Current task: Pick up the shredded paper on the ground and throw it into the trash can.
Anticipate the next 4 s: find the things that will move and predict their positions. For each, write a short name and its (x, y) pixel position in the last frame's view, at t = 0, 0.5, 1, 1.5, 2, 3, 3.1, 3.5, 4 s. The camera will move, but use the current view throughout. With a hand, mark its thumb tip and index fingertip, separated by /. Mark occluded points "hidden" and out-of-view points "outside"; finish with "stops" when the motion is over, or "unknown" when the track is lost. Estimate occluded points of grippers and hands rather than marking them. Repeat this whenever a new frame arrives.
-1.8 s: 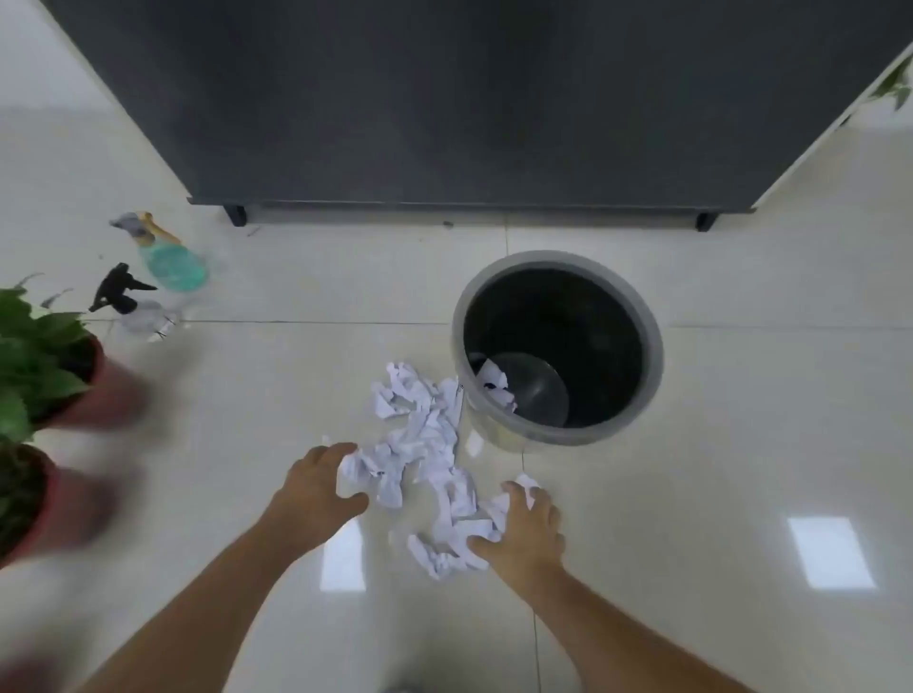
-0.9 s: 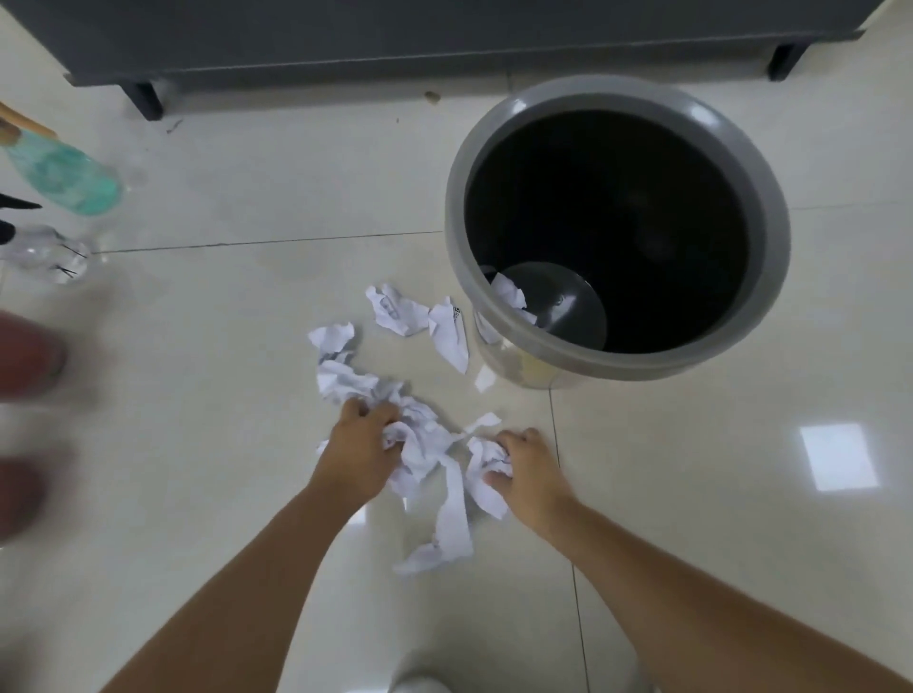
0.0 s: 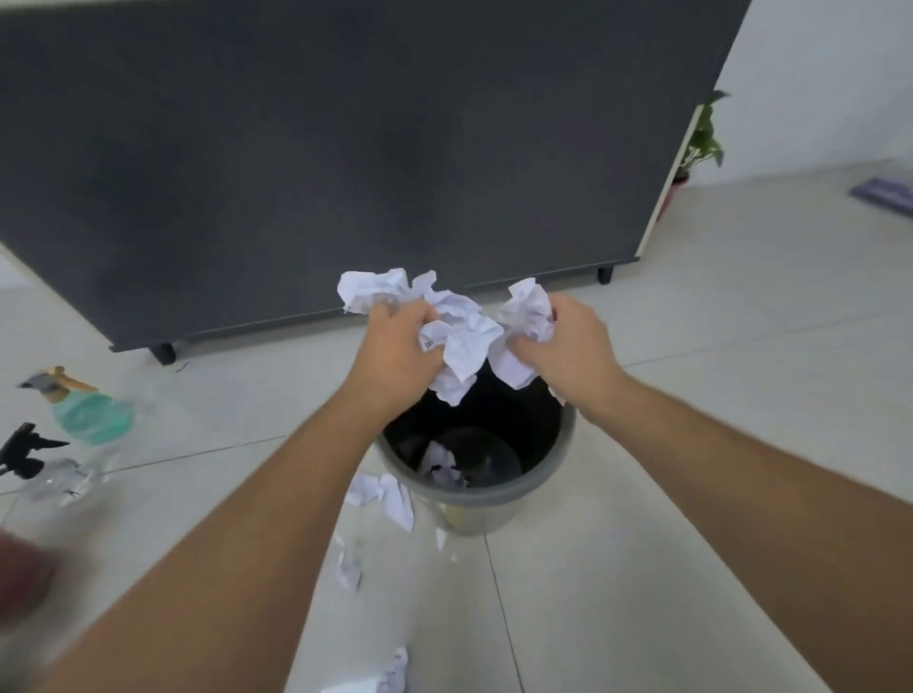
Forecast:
large bunch of shredded paper: (454, 329) (480, 408) (476, 452) stops
handful of crumpled paper strips: (381, 496) (381, 496) (381, 496) (351, 486) (384, 533) (512, 325) (513, 324) (464, 341) hidden
small white paper scrap: (348, 569) (348, 569) (348, 569) (316, 575) (314, 601) (451, 367) (459, 369) hidden hidden
left hand: (439, 347)/(441, 337) (460, 422)/(468, 384) (318, 554)/(296, 480) (341, 580)/(334, 541) (312, 595)/(310, 576) (429, 345)/(435, 344) (441, 348)/(441, 345) (391, 417)/(374, 377) (397, 692)/(386, 611)
right hand: (519, 338)/(528, 329) (498, 373)/(510, 331) (310, 559)/(318, 519) (360, 512)/(348, 467) (391, 536)/(388, 523) (535, 343)/(527, 338) (534, 343)/(528, 344) (460, 395)/(462, 358) (367, 596)/(359, 553)

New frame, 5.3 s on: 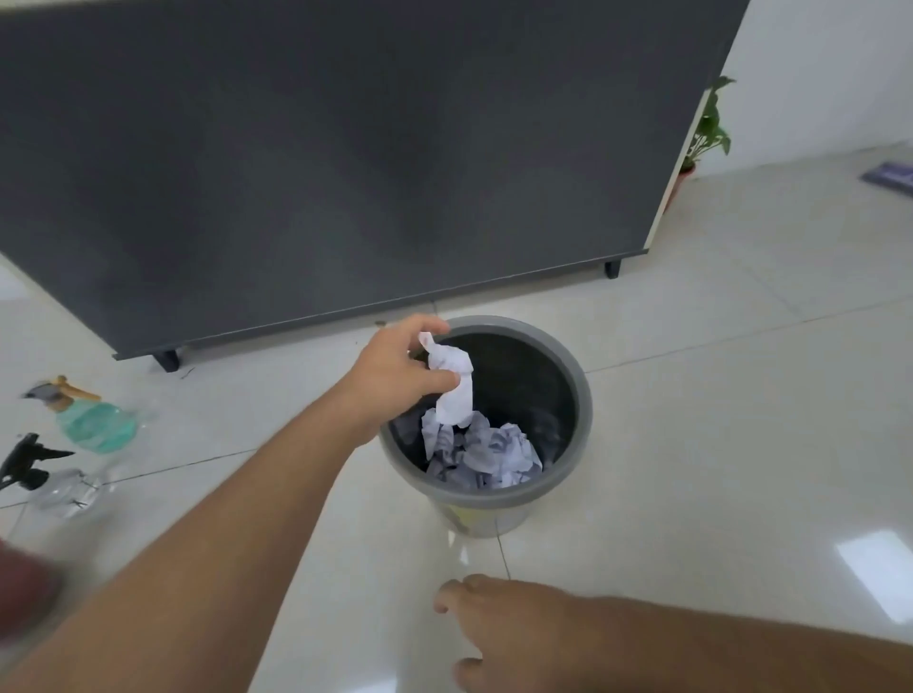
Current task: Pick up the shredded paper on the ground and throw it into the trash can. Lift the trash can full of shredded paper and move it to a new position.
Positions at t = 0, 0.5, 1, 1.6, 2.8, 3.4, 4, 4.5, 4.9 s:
trash can with gray rim: (486, 419) (486, 419) (486, 418) (458, 331) hidden hidden hidden hidden outside
left hand: (458, 378)/(455, 330) (370, 379)/(352, 381) (392, 397)/(395, 397) (206, 252)/(224, 239) unknown
right hand: (455, 653)/(440, 600) (652, 449)/(629, 444) (570, 394)/(564, 376) (663, 231)/(640, 179) unknown

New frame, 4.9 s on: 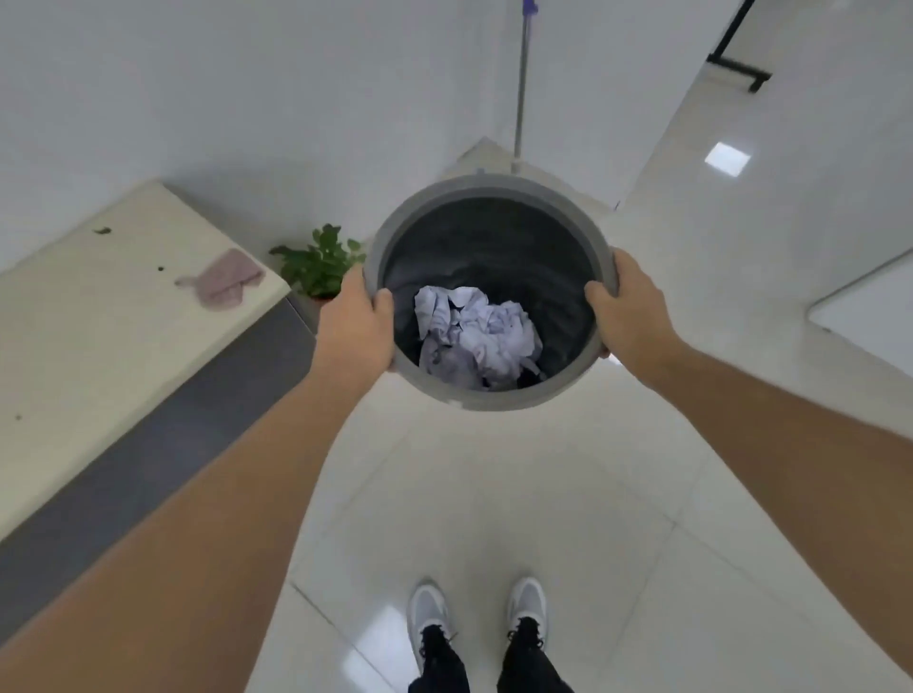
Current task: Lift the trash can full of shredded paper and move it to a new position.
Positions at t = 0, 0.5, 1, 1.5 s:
trash can with gray rim: (491, 291) (472, 436) stops
left hand: (379, 284)/(376, 280) (421, 435)/(418, 427) stops
right hand: (596, 282)/(593, 255) (524, 436)/(523, 419) (510, 439)/(512, 425) (511, 438)/(510, 422)

